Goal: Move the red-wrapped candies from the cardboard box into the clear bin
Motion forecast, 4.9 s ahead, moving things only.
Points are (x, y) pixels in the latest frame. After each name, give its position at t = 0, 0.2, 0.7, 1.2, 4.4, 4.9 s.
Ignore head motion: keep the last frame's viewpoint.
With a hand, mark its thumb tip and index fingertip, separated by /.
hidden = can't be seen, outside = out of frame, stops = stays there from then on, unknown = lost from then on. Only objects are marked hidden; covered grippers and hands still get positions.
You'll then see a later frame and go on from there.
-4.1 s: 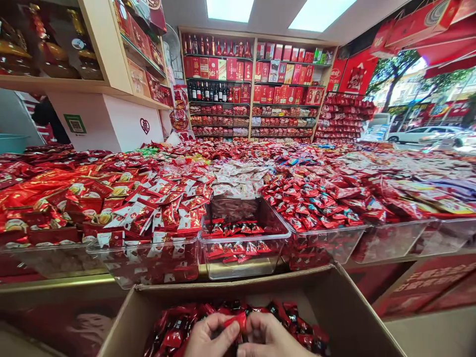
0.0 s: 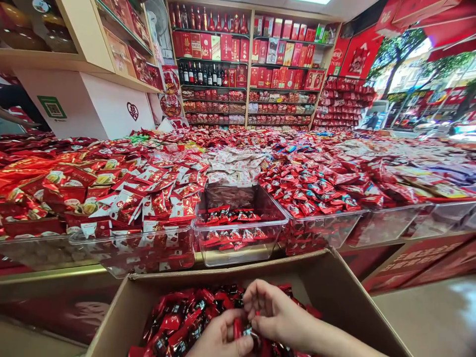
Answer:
red and black wrapped candy: (248, 334) (242, 321) (245, 306) (239, 310) hidden hidden
left hand: (256, 336)/(252, 317) (252, 327)/(248, 311) (239, 304)/(236, 301) (246, 322)/(243, 310) unknown
right hand: (257, 328)/(247, 306) (254, 312)/(250, 300) (255, 298)/(255, 301) (250, 316)/(251, 311) (222, 213)/(222, 204) unknown

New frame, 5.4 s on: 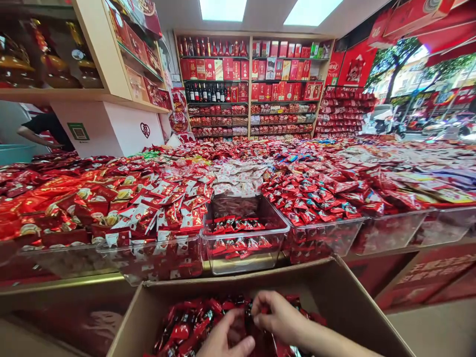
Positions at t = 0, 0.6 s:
right hand: (257, 319)/(252, 315) (253, 307)/(261, 314)

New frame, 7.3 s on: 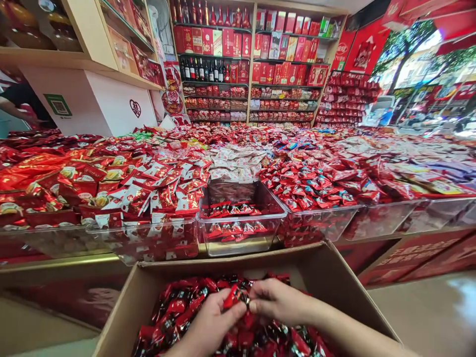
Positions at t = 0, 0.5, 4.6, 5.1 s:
left hand: (248, 307)/(250, 307) (235, 286)/(246, 301) unknown
right hand: (253, 310)/(254, 316) (249, 297)/(253, 306) unknown

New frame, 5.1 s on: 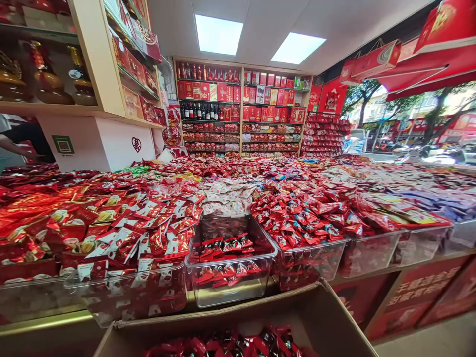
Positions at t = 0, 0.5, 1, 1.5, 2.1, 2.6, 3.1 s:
red and black wrapped candy: hidden outside outside outside (227, 355) outside (226, 356)

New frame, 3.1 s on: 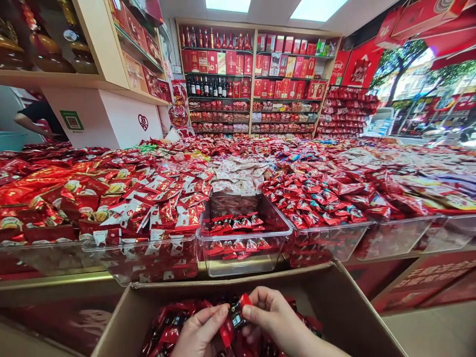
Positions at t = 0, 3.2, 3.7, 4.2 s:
right hand: (243, 314)/(249, 312) (213, 217)/(218, 216) unknown

